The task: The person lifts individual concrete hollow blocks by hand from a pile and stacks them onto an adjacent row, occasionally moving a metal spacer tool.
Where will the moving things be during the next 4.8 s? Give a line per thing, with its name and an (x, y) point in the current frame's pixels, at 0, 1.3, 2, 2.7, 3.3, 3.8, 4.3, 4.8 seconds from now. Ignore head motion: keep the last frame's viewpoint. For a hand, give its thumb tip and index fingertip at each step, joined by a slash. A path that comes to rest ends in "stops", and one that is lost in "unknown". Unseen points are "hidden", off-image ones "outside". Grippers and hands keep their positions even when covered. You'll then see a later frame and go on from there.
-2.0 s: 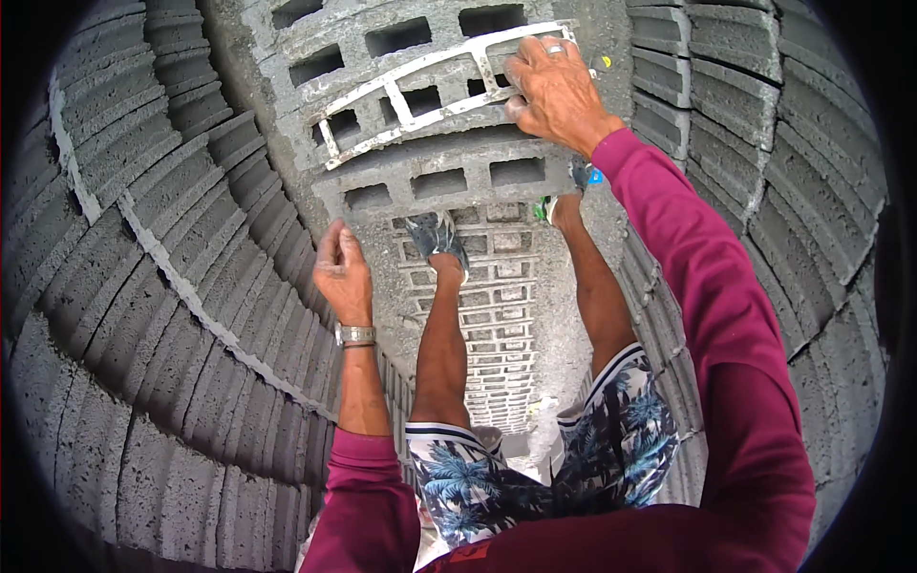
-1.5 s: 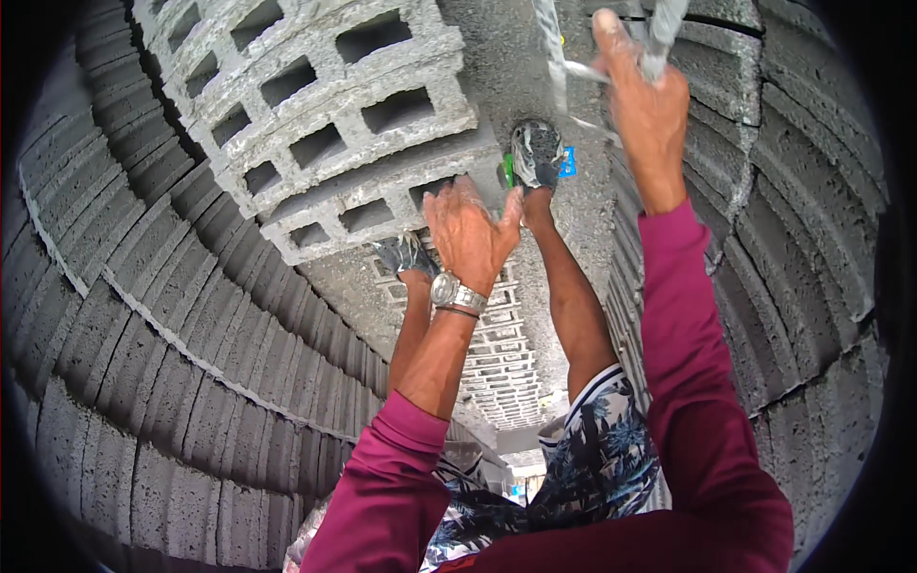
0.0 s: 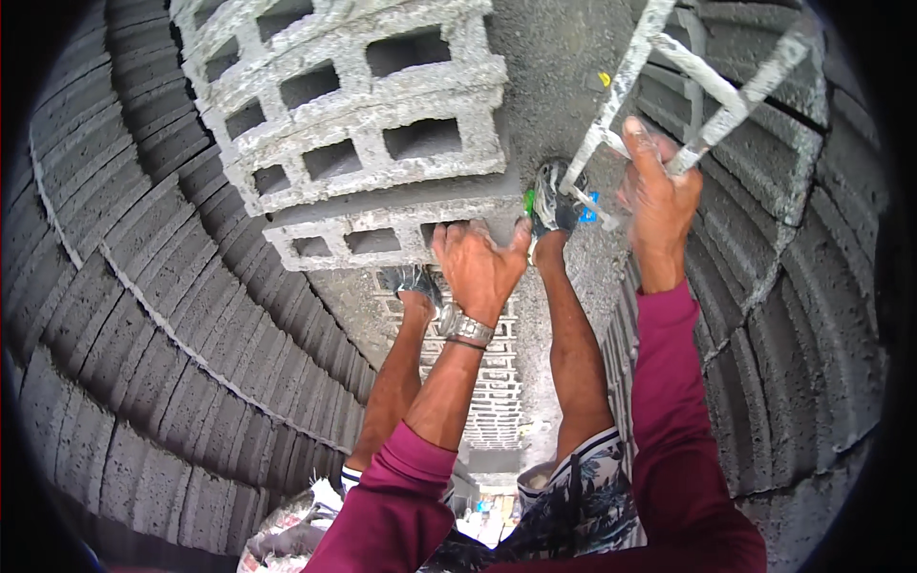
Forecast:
white metal spacer frame: (688, 93) (721, 31) (572, 29) (594, 41) hidden outside outside outside
gray concrete hollow block: (332, 159) (351, 162) (357, 182) (342, 175) stops
gray concrete hollow block: (309, 85) (309, 85) (309, 85) (309, 85) (309, 85) (325, 109) stops
left hand: (519, 225)/(481, 232) (522, 145)/(479, 163) (463, 178)/(409, 220) (473, 180)/(425, 220) (492, 87)/(434, 62) (493, 81)/(459, 106) (449, 107)/(395, 143) (461, 106)/(410, 142)
right hand: (636, 123)/(625, 147) (648, 62)/(632, 81) (558, 55)/(544, 71) (566, 78)/(559, 96) outside/(714, 44) outside/(613, 4) outside outside/(538, 12)

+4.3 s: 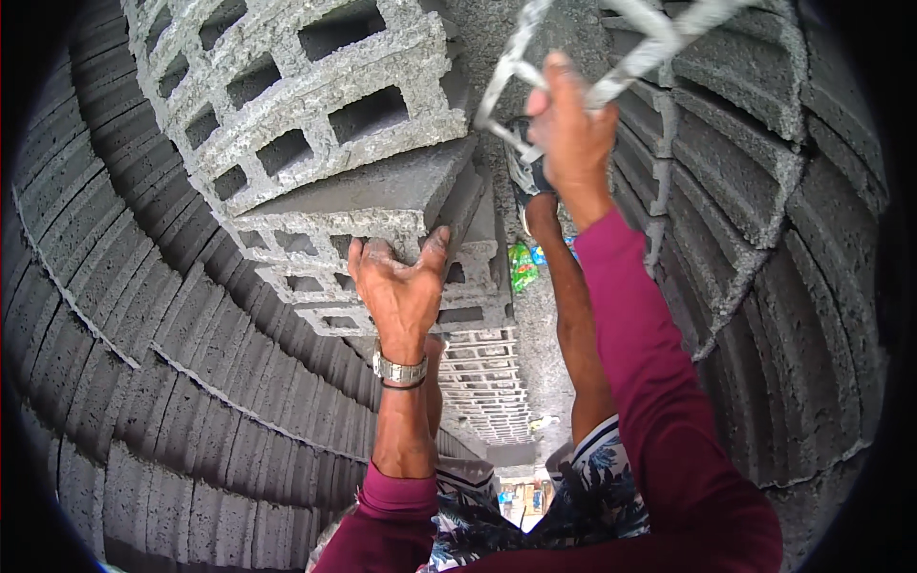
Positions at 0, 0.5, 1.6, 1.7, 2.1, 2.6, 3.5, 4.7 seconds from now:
white metal spacer frame: (623, 29) (544, 47) outside outside outside outside hidden hidden
gray concrete hollow block: (284, 152) (284, 152) (289, 168) (285, 174) (296, 166) (284, 170) stops
gray concrete hollow block: (252, 82) (252, 82) (252, 82) (252, 82) (252, 82) (252, 82) (260, 80) (260, 102)
left hand: (438, 236)/(399, 268) (447, 235)/(411, 268) (426, 142)/(395, 171) (420, 150)/(380, 174) (425, 154)/(386, 188) (421, 50)/(371, 54) (445, 5)/(409, 30) (421, 44)/(383, 77)
right hand: (560, 59)/(537, 101) (520, 85)/(509, 115) (582, 5)/(566, 41) outside/(563, 25) outside/(498, 33) outside/(597, 32) unknown

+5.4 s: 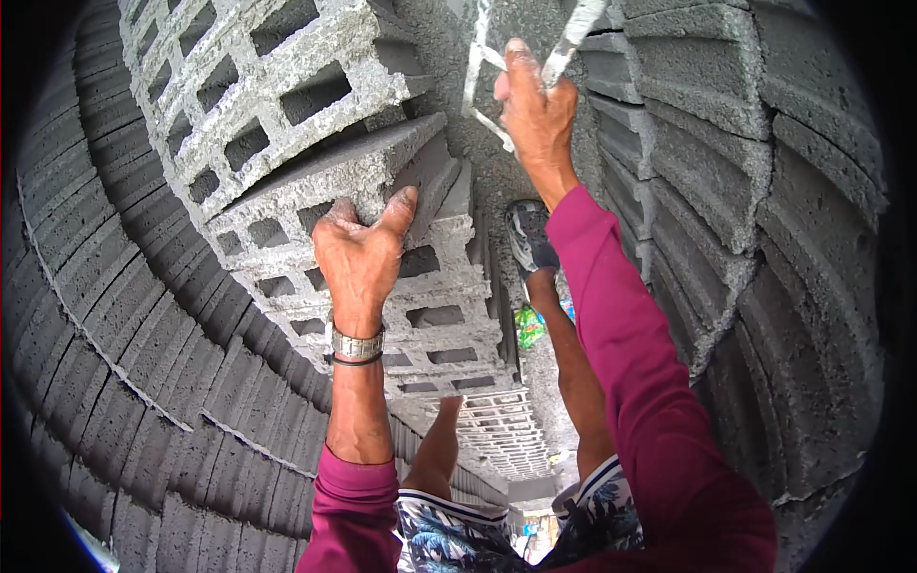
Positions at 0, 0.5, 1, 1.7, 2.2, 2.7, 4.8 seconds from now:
white metal spacer frame: (527, 29) outside hidden hidden (254, 24) stops
gray concrete hollow block: (417, 387) (417, 387) (424, 373) (427, 403) outside hidden hidden
gray concrete hollow block: (294, 218) (295, 172) stops
left hand: (409, 195)/(376, 238) (397, 328)/(367, 303) (368, 376)/(352, 359) (375, 416)/(369, 416) outside unknown
right hand: (515, 50)/(498, 95) (354, 70)/(387, 14) (439, 387)/(472, 374) (456, 398)/(484, 391) outside unknown

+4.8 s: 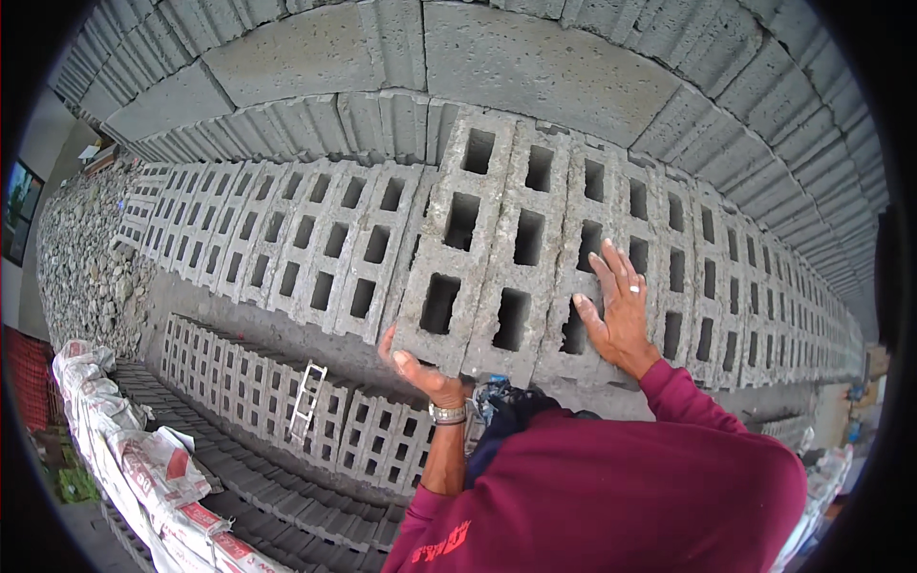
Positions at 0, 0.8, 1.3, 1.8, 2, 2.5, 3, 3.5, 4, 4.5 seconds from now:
gray concrete hollow block: (423, 458) (423, 458) (423, 458) (423, 458) (423, 458) (423, 458) (423, 458) (423, 458) (429, 460) (401, 511)
left hand: (400, 355)/(396, 324) (453, 353)/(398, 355) (458, 360)/(405, 360) (408, 370)/(383, 337) (415, 356)/(398, 324) (420, 350)/(398, 327) (385, 501)/(389, 501) (430, 501)/(428, 509) (431, 487)/(435, 496) (432, 552)/(439, 556)
right hand: (582, 299)/(596, 255) (581, 296)/(598, 255) (585, 297)/(601, 256) (581, 296)/(597, 255) (579, 296)/(595, 254) (581, 294)/(598, 254) (451, 443)/(445, 428) (437, 451)/(442, 432) (442, 446)/(451, 435) (421, 494)/(425, 476)

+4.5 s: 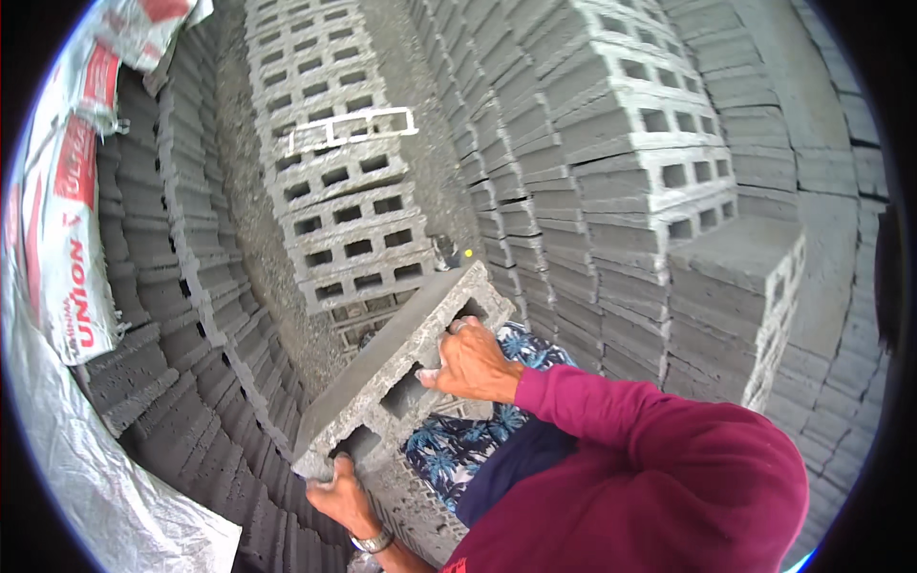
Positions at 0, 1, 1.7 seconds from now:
gray concrete hollow block: (401, 384) (815, 219) (788, 207)
left hand: (340, 453)/(336, 462) (753, 268)/(726, 278) (316, 332)/(313, 336)
right hand: (428, 377)/(453, 359) (772, 217)/(781, 229) (547, 264)/(547, 244)

